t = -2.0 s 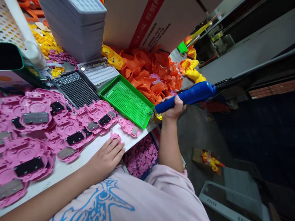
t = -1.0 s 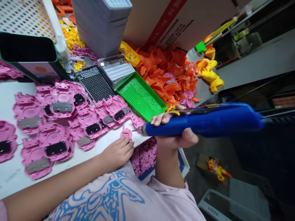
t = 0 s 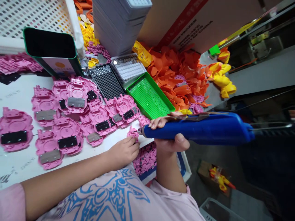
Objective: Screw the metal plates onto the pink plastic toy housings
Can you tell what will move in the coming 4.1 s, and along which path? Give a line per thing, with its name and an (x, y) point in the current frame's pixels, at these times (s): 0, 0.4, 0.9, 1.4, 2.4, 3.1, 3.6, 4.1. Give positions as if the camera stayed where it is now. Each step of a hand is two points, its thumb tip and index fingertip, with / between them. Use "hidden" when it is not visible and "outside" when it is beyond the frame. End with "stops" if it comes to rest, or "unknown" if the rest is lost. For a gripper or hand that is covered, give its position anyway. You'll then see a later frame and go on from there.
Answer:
blue electric screwdriver: (198, 130) (195, 142) (262, 171) (232, 112) (221, 106) (221, 106) (217, 106) (216, 105)
small pink toy housing: (133, 134) (133, 134) (146, 153) hidden hidden hidden hidden hidden
pink toy housing with gray plate: (144, 121) (144, 121) (144, 121) (143, 119) (137, 133) stops
left hand: (137, 151)/(139, 149) (138, 151)/(137, 151) (146, 175)/(144, 173) (152, 134)/(156, 131) (144, 145)/(148, 143) (144, 147)/(143, 149) stops
right hand: (180, 134)/(172, 117) (162, 147)/(160, 126) (231, 166)/(216, 146) (220, 109)/(212, 110) (211, 105)/(206, 103) (210, 106)/(208, 102) (206, 105)/(205, 103) (208, 104)/(203, 103)

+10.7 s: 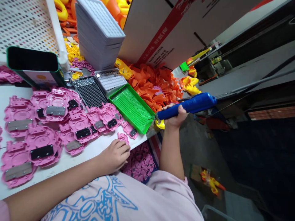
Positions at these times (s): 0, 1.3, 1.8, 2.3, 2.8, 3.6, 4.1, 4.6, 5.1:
blue electric screwdriver: (187, 107) (193, 167) (191, 164) (191, 165) (190, 165) (188, 163) (187, 161) (187, 157) (201, 160)
left hand: (127, 158)/(130, 156) (148, 167)/(153, 157) (146, 168)/(152, 158) (146, 168)/(151, 158) (145, 167)/(152, 157) (145, 167)/(151, 156) (146, 168)/(151, 156) (143, 167)/(148, 162) (146, 118)/(145, 121)
right hand: (180, 106)/(176, 105) (153, 118)/(155, 120) (154, 118)/(157, 118) (152, 119)/(156, 118) (152, 119)/(153, 118) (152, 119)/(153, 118) (150, 120)/(148, 120) (174, 171)/(161, 141) (188, 174)/(176, 148)

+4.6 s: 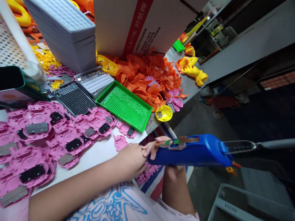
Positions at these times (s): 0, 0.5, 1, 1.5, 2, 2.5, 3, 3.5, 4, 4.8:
blue electric screwdriver: (188, 152) (205, 154) (208, 156) (223, 161) (238, 157) hidden hidden (204, 176) (162, 121) (151, 122)
left hand: (143, 167)/(149, 161) (141, 114)/(142, 118) (146, 119)/(146, 122) (145, 136)/(132, 140) (96, 184)/(88, 168) (68, 202)/(70, 183) (74, 195)/(76, 179) (84, 181)/(79, 170) (125, 163)/(132, 158) (124, 158)/(129, 155)
right hand: (173, 172)/(156, 139) (190, 172)/(175, 143) (194, 174)/(177, 148) (204, 182)/(187, 148) (220, 187)/(172, 167) unknown

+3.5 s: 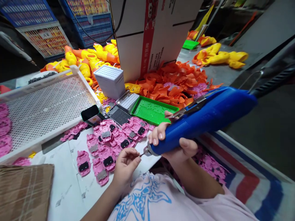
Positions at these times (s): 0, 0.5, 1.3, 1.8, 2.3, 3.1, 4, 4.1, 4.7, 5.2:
blue electric screwdriver: (201, 120) (185, 111) (177, 115) (171, 117) (198, 102) (191, 91) (197, 90) (198, 93) (177, 115) (176, 116)
left hand: (140, 158)/(135, 154) (167, 158)/(172, 154) (165, 155)/(169, 152) (165, 156)/(169, 154) (163, 155)/(169, 150) (161, 155)/(167, 152) (162, 156)/(167, 153) stops
right hand: (183, 140)/(168, 130) (167, 122)/(167, 111) (159, 127)/(160, 122) (155, 128)/(157, 126) (188, 105)/(187, 103) (181, 91)/(183, 95) (188, 92)/(186, 96) (188, 95)/(183, 100) (168, 121)/(164, 113) (167, 121)/(164, 118)

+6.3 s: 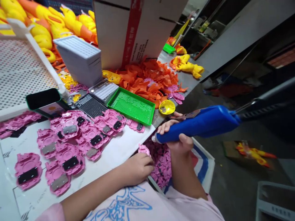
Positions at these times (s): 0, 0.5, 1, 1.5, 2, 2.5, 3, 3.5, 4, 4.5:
blue electric screwdriver: (196, 125) (228, 140) (223, 132) (194, 95) (182, 90) (172, 87) (173, 87) (171, 87) (178, 92) (169, 102)
pink toy housing with gray plate: (144, 151) (158, 150) hidden hidden hidden hidden hidden hidden hidden hidden
pink toy housing with black plate: (136, 126) (136, 126) (136, 126) (139, 128) (136, 133) stops
left hand: (152, 170)/(154, 169) (162, 165)/(162, 168) (160, 149)/(159, 149) (147, 145)/(148, 134) (139, 145)/(144, 141) stops
right hand: (179, 134)/(172, 123) (212, 147)/(203, 127) (209, 141)/(200, 122) (178, 102)/(175, 98) (171, 91)/(169, 95) (162, 88)/(162, 91) (163, 88)/(162, 93) (163, 88)/(163, 89) (168, 96)/(162, 99) (157, 109)/(152, 106)

